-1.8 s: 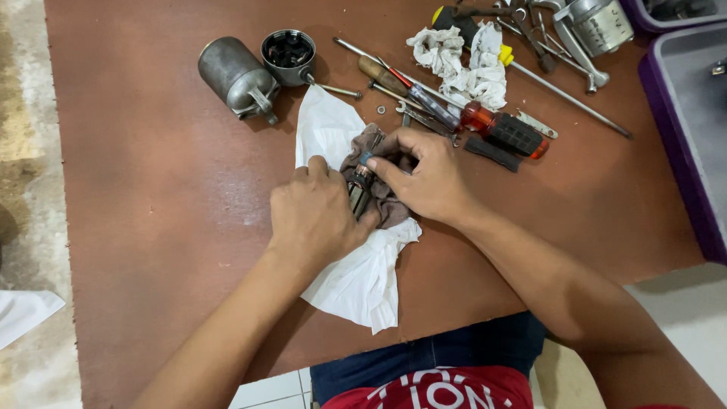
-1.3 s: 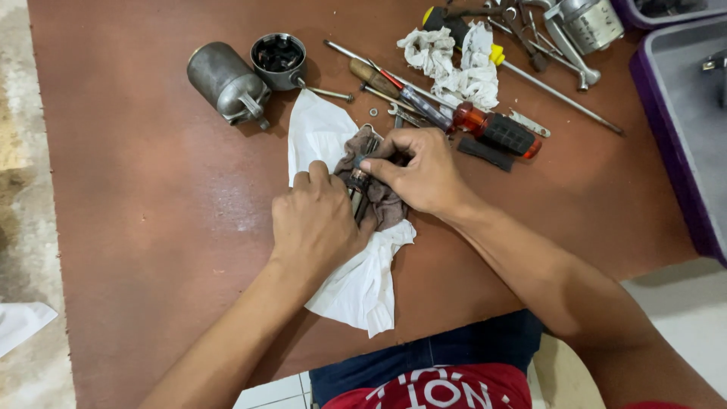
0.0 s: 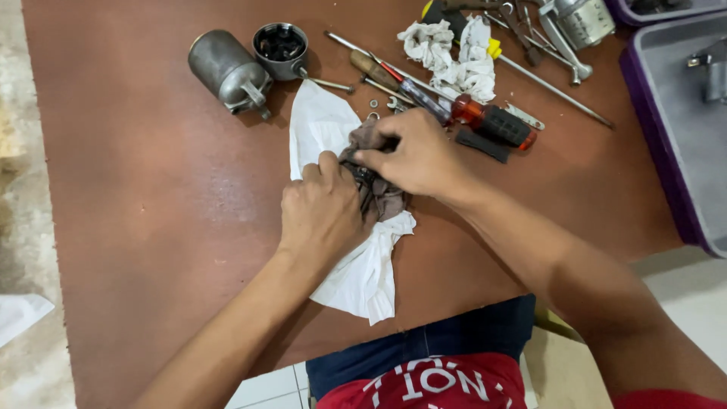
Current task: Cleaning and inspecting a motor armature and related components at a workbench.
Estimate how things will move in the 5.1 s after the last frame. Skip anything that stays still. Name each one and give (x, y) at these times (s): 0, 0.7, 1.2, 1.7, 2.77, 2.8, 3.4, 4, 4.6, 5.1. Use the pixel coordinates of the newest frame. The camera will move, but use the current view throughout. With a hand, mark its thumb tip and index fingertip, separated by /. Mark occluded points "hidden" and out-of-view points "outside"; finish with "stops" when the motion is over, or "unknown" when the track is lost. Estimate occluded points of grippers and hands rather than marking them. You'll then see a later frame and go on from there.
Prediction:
folded grey sandpaper strip: (361, 157) (363, 153) (379, 153) (377, 159) (379, 165) (378, 165) (377, 166) (368, 158) stops
left hand: (362, 208)/(337, 182) (365, 207)/(337, 184) (365, 213)/(332, 184) (363, 213)/(331, 186) (366, 215)/(332, 189) (366, 215)/(332, 188) (365, 216)/(332, 186) (363, 212)/(329, 186) (374, 218)/(323, 193) (371, 217)/(327, 199)
right hand: (353, 156)/(365, 155) (358, 156)/(374, 154) (382, 157)/(388, 151) (369, 161)/(378, 159) (372, 165)/(372, 152) (376, 164)/(375, 155) (395, 192)/(369, 170) (398, 189)/(360, 153) (400, 182)/(358, 141) (399, 186)/(361, 145)

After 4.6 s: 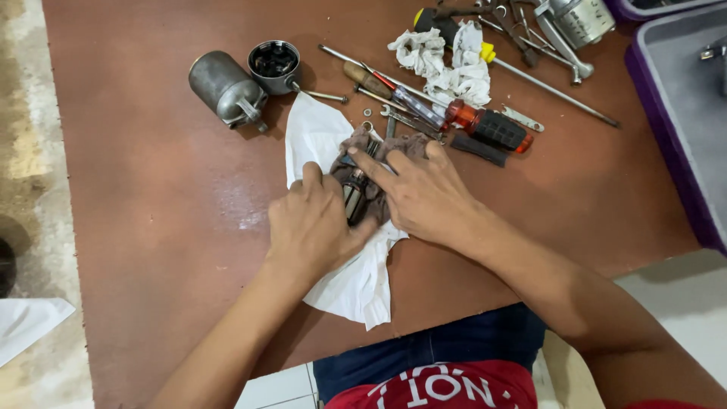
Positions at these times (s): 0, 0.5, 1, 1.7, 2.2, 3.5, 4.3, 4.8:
folded grey sandpaper strip: (358, 161) (360, 163) (361, 167) (365, 162) (366, 164) (371, 160) (358, 167) (376, 166)
left hand: (371, 221)/(322, 198) (368, 221)/(326, 204) (365, 212)/(333, 200) (363, 213)/(332, 195) (362, 215)/(331, 194) (360, 210)/(326, 194) (359, 215)/(330, 193) (361, 216)/(331, 201)
right hand: (393, 186)/(351, 148) (392, 190)/(352, 151) (395, 193)/(353, 155) (391, 185)/(358, 157) (392, 193)/(354, 155) (408, 200)/(369, 159) (399, 194)/(361, 163) (400, 192)/(376, 149)

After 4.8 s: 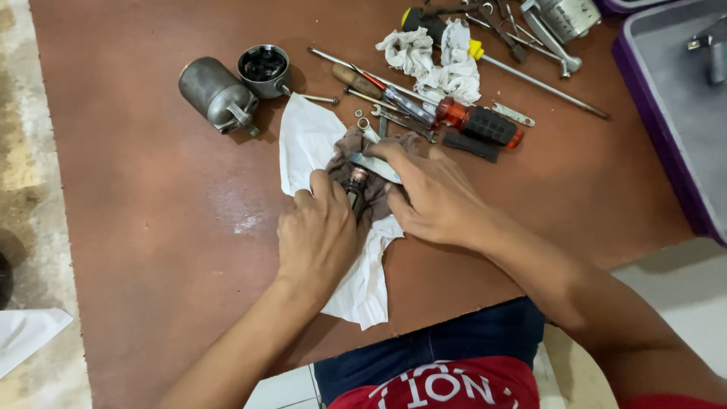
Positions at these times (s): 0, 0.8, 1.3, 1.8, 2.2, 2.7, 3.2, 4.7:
folded grey sandpaper strip: (371, 166) (374, 167) (368, 172) (363, 173) (373, 174) (372, 177) (357, 171) (367, 167)
right hand: (396, 190)/(370, 149) (386, 189)/(372, 157) (387, 193)/(368, 166) (399, 201)/(367, 172) (399, 208)/(364, 176) (402, 208)/(366, 168) (403, 203)/(366, 164) (401, 198)/(366, 155)

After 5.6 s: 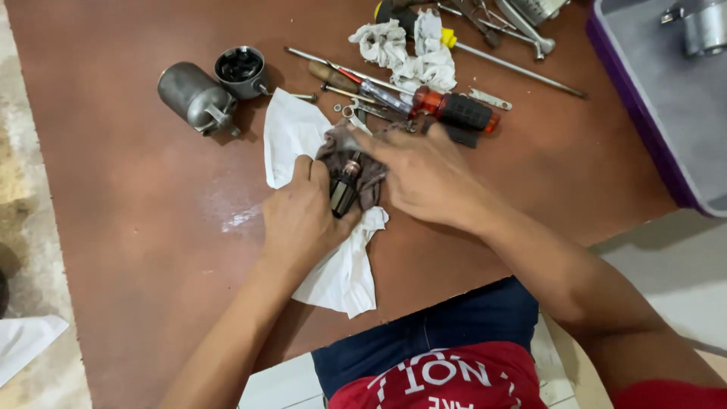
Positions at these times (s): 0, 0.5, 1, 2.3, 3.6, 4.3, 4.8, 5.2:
folded grey sandpaper strip: (354, 139) (348, 160) (343, 153) (367, 132) (346, 161) (374, 144) (369, 146) (363, 149)
right hand: (399, 167)/(356, 130) (384, 191)/(350, 152) (377, 183)/(346, 149) (403, 176)/(376, 130) (386, 187)/(349, 154) (397, 175)/(373, 142) (392, 175)/(366, 141) (391, 178)/(365, 144)

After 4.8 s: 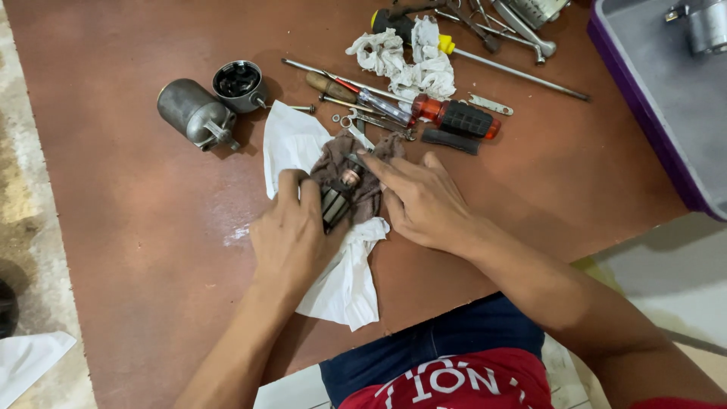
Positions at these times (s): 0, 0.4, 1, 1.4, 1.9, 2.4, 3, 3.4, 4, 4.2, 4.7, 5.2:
folded grey sandpaper strip: (362, 158) (357, 161) (349, 164) (341, 166) (345, 169) (344, 165) (338, 165) (354, 158) (366, 175) (364, 173) (362, 171) (355, 169)
left hand: (345, 221)/(309, 202) (351, 224)/(309, 196) (368, 225)/(325, 176) (366, 224)/(325, 175) (360, 218)/(313, 197) (351, 213)/(318, 198) stops
right hand: (388, 186)/(359, 153) (387, 188)/(358, 156) (385, 194)/(349, 163) (379, 196)/(343, 164) (383, 199)/(346, 167) (382, 195)/(346, 161) (379, 200)/(339, 159) (378, 178)/(351, 154) (369, 190)/(351, 159) (365, 182)/(352, 159) (371, 184)/(350, 162) (372, 187)/(347, 173)

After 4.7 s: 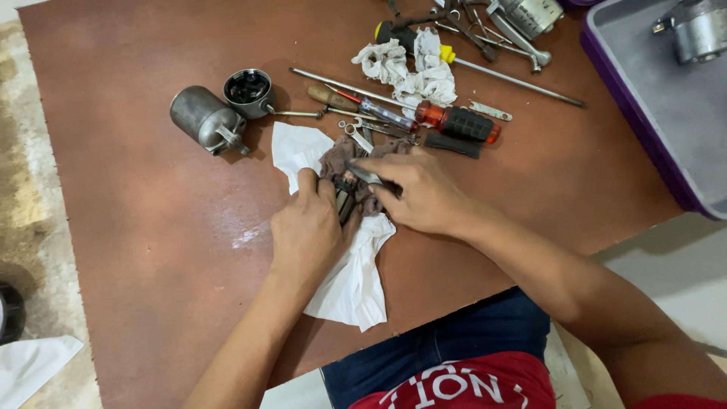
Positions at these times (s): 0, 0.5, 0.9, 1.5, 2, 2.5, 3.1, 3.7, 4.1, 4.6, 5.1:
folded grey sandpaper strip: (365, 174) (358, 172) (360, 172) (354, 168) (356, 171) (350, 171) (354, 175) (359, 170) stops
right hand: (374, 187)/(354, 165) (375, 189)/(351, 176) (385, 197)/(346, 165) (387, 208)/(349, 171) (387, 208)/(348, 174) (386, 202)/(346, 175) (394, 208)/(351, 180) (387, 195)/(346, 169) (391, 206)/(354, 177) (388, 206)/(351, 172) (387, 211)/(347, 172)

